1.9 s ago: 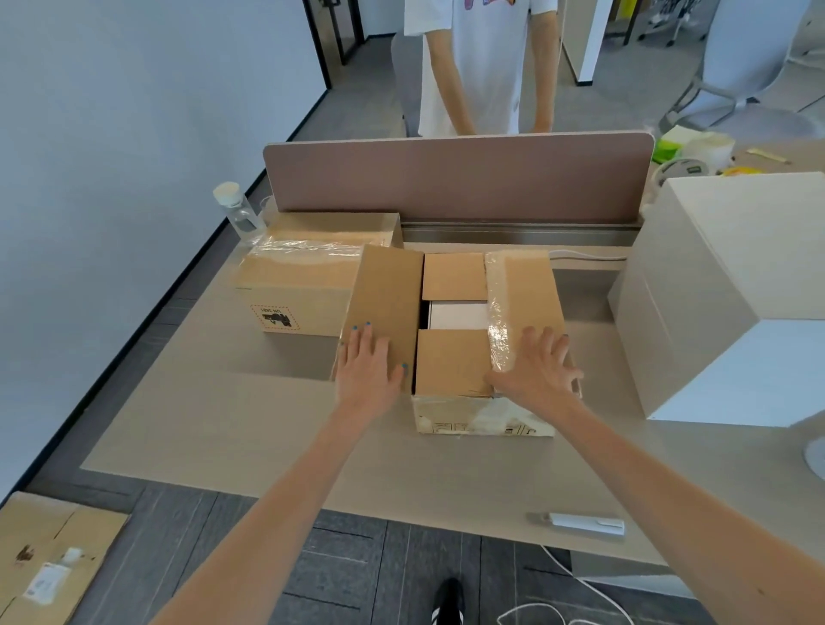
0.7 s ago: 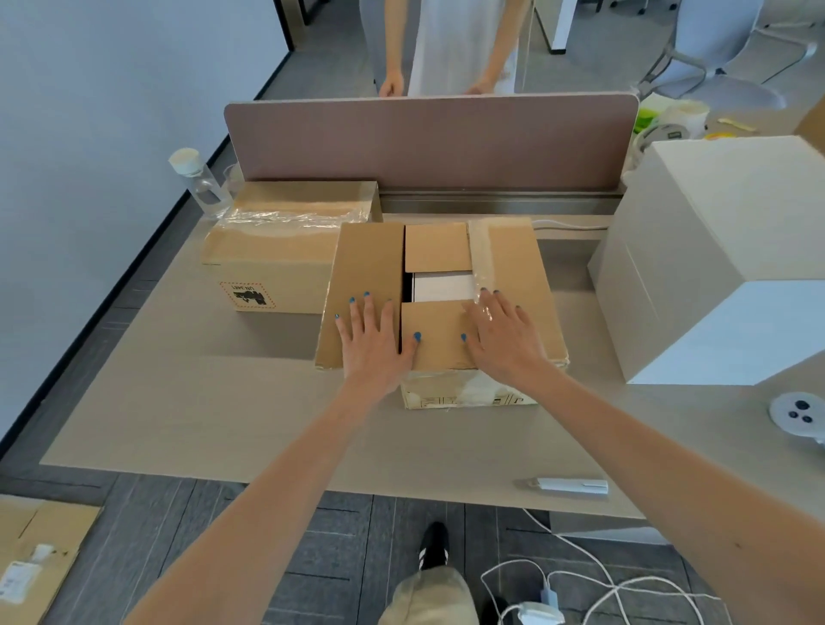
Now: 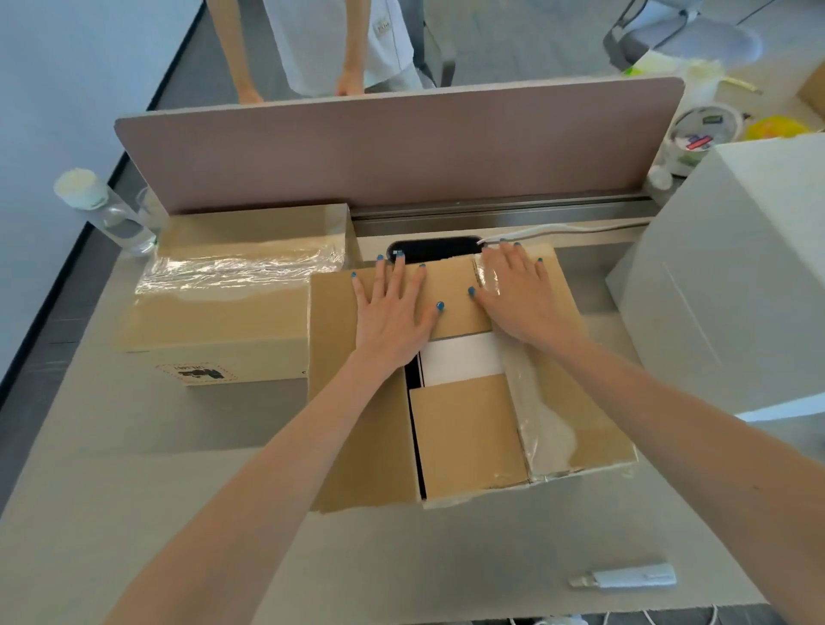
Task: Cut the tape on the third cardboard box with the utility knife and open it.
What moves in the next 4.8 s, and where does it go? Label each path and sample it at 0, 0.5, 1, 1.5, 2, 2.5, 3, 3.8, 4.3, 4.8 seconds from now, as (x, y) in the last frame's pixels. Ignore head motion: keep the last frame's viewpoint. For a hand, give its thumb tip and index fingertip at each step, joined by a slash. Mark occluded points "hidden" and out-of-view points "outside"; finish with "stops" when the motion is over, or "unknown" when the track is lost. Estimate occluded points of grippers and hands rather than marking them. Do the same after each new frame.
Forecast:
brown cardboard box with open flaps: (467, 376) (476, 376) (494, 378) (513, 376) (516, 373) (497, 373) (496, 373) (501, 364) (502, 376) (499, 369)
left hand: (436, 302)/(420, 263) (436, 298)/(419, 262) (441, 299)/(422, 261) (471, 292)/(457, 258) (446, 296)/(429, 261) (419, 298)/(405, 262) (442, 332)/(437, 296) (436, 245)/(431, 197) (447, 270)/(440, 262) (450, 295)/(450, 271)
right hand: (477, 286)/(489, 249) (503, 246)/(505, 208) (545, 288)/(546, 247) (601, 300)/(605, 262) (602, 296)/(595, 271) (576, 299)/(572, 274) (539, 324)/(558, 276) (530, 241)/(539, 195) (516, 269)/(520, 265) (523, 292)/(525, 257)

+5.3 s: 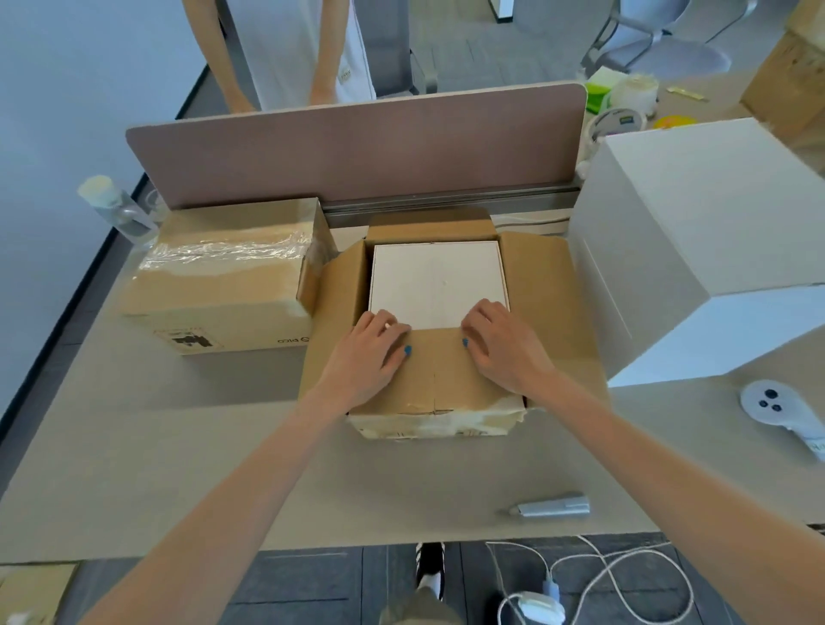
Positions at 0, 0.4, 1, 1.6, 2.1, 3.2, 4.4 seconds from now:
brown cardboard box with open flaps: (441, 329) (444, 354) (444, 370) (444, 338) (446, 355) stops
left hand: (404, 344)/(406, 327) (389, 347)/(390, 354) (395, 461)/(390, 378) (397, 427)/(383, 367) (400, 433)/(391, 378) (388, 361)/(377, 333) (419, 365)/(384, 324)
right hand: (470, 335)/(468, 331) (461, 339)/(484, 359) (478, 460)/(469, 374) (491, 423)/(477, 364) (488, 407)/(487, 354) (477, 337)/(508, 328) (460, 370)/(504, 333)

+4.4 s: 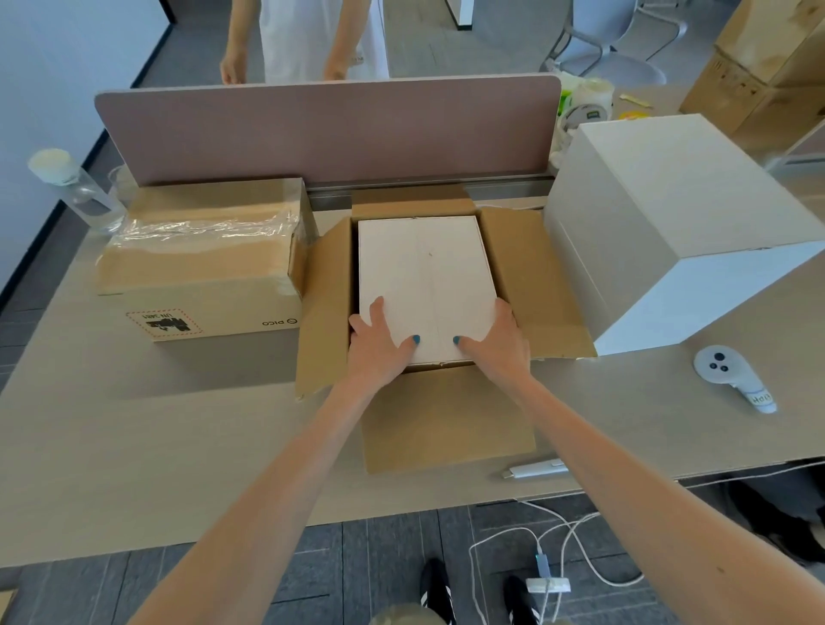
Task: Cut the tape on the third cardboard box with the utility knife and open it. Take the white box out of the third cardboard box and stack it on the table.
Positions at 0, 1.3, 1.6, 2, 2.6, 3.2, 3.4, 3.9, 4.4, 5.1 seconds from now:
white box: (425, 289) (497, 153) (631, 101) (708, 153) (696, 161) (683, 148) (671, 152) (659, 149) (655, 146) (684, 133)
left hand: (416, 335)/(380, 297) (527, 118)/(498, 89) (770, 6)/outside outside outside/(741, 115) (819, 176)/(739, 123) (756, 253)/(731, 199) (724, 252)/(707, 209) (727, 259)/(698, 215) (552, 346)/(523, 320)
right hand: (456, 337)/(495, 303) (628, 143)/(656, 92) outside outside outside outside outside (815, 233)/outside (804, 250)/outside (670, 377)/(657, 364)

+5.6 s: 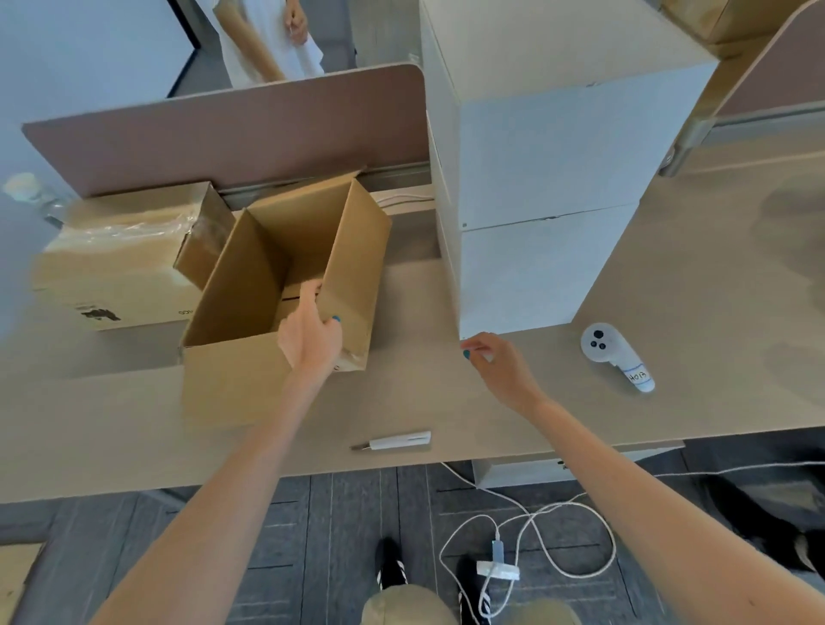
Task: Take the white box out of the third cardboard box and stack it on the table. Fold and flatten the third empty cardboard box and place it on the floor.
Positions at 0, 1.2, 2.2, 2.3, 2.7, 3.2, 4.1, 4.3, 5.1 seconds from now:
brown cardboard box with open flaps: (284, 294) (283, 256) (266, 296) (266, 297) (273, 300) (263, 302) (271, 303) (272, 299) (281, 301)
white utility knife: (396, 441) (396, 441) (396, 441) (396, 441) (396, 441) (396, 441) (380, 443) (367, 432) (274, 361)
left hand: (326, 323)/(322, 287) (169, 308)/(184, 294) (153, 315)/(195, 321) (174, 324)/(198, 326) (189, 338)/(189, 332) (228, 364)/(236, 332) (254, 379)/(255, 336) (239, 368)/(255, 338) (227, 340)/(233, 310)
right hand: (474, 353)/(459, 350) (356, 299)/(358, 299) (310, 288)/(322, 278) (307, 290)/(321, 278) (304, 303)/(339, 287) (317, 331)/(329, 302) (384, 441)/(379, 433) (364, 435)/(365, 426) (276, 362)/(272, 359)

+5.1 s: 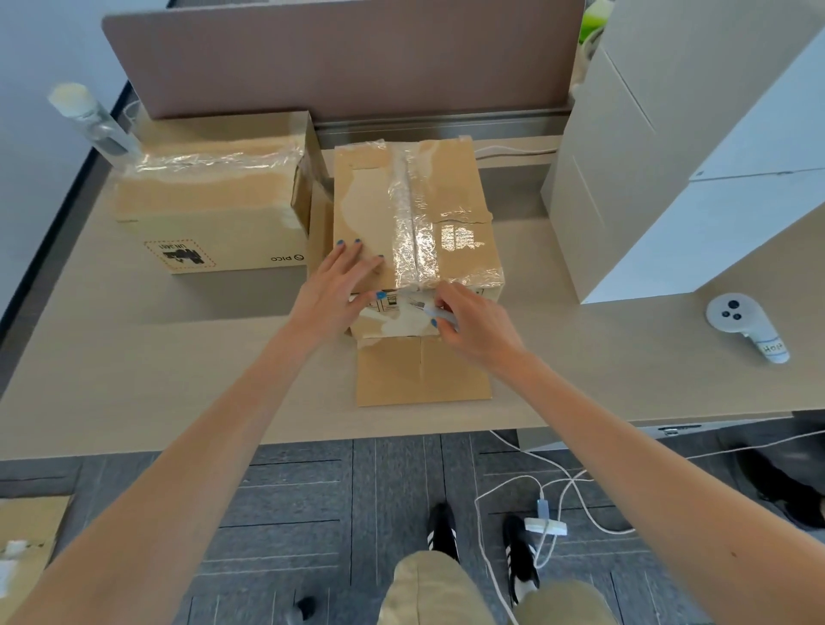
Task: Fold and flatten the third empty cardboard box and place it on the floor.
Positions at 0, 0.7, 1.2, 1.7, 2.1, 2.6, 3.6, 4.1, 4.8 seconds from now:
brown cardboard box with open flaps: (415, 251) (412, 245) (412, 244) (412, 248) (415, 246) (413, 238) (418, 272) stops
white utility knife: (440, 313) (423, 302) (442, 298) (463, 307) (460, 262) (431, 189) (429, 155) (427, 155) (421, 152)
left hand: (374, 289)/(376, 257) (368, 287)/(370, 262) (375, 281)/(370, 266) (367, 286)/(371, 265) (379, 275)/(382, 259) (386, 202)/(385, 181) (395, 173)/(390, 166) (391, 176)/(390, 168) (386, 178)/(388, 168)
right hand: (445, 315)/(445, 310) (437, 308)/(433, 303) (462, 326)/(441, 296) (477, 322)/(474, 310) (464, 264)/(470, 256) (438, 190)/(439, 185) (444, 140)/(435, 149) (432, 142)/(427, 154) (423, 139)/(418, 151)

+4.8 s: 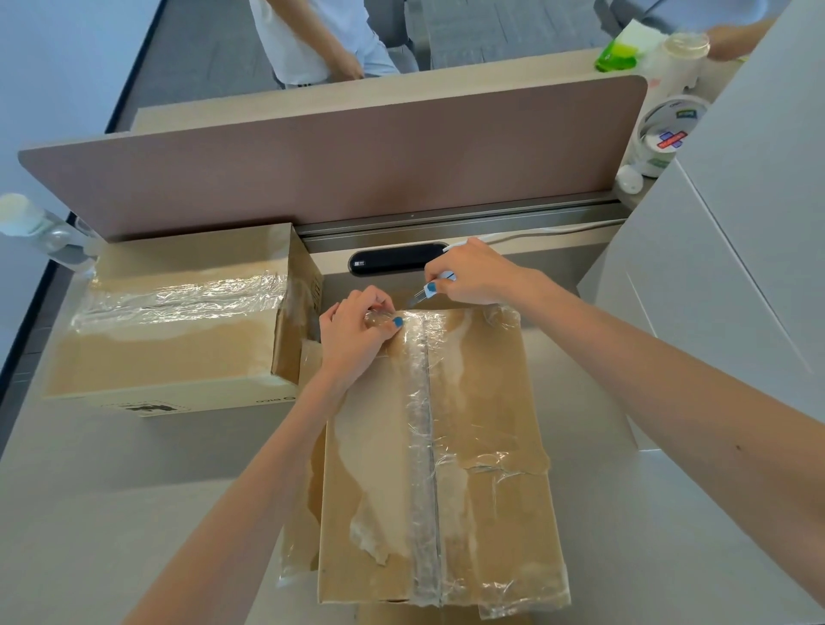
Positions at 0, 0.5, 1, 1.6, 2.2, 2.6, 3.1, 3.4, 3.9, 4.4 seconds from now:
brown cardboard box with open flaps: (434, 457) (437, 457) (439, 452) (438, 449) (441, 448) (440, 439) (466, 393) stops
white utility knife: (433, 287) (436, 294) (451, 291) (460, 285) (457, 288) (458, 274) (450, 271) (443, 274) (437, 275) (446, 302)
left hand: (391, 321)/(392, 311) (393, 322)/(396, 313) (397, 318)/(400, 309) (398, 314)/(399, 306) (400, 315)/(401, 307) (400, 306)/(402, 300) (394, 273)/(397, 269) stops
right hand: (436, 272)/(429, 282) (437, 283)/(431, 290) (454, 278)/(449, 284) (468, 268)/(462, 275) (459, 277)/(461, 281) (472, 257)/(471, 263) (457, 258)/(465, 263) (457, 265)/(459, 272) (445, 269)/(448, 276) (435, 275)/(432, 272)

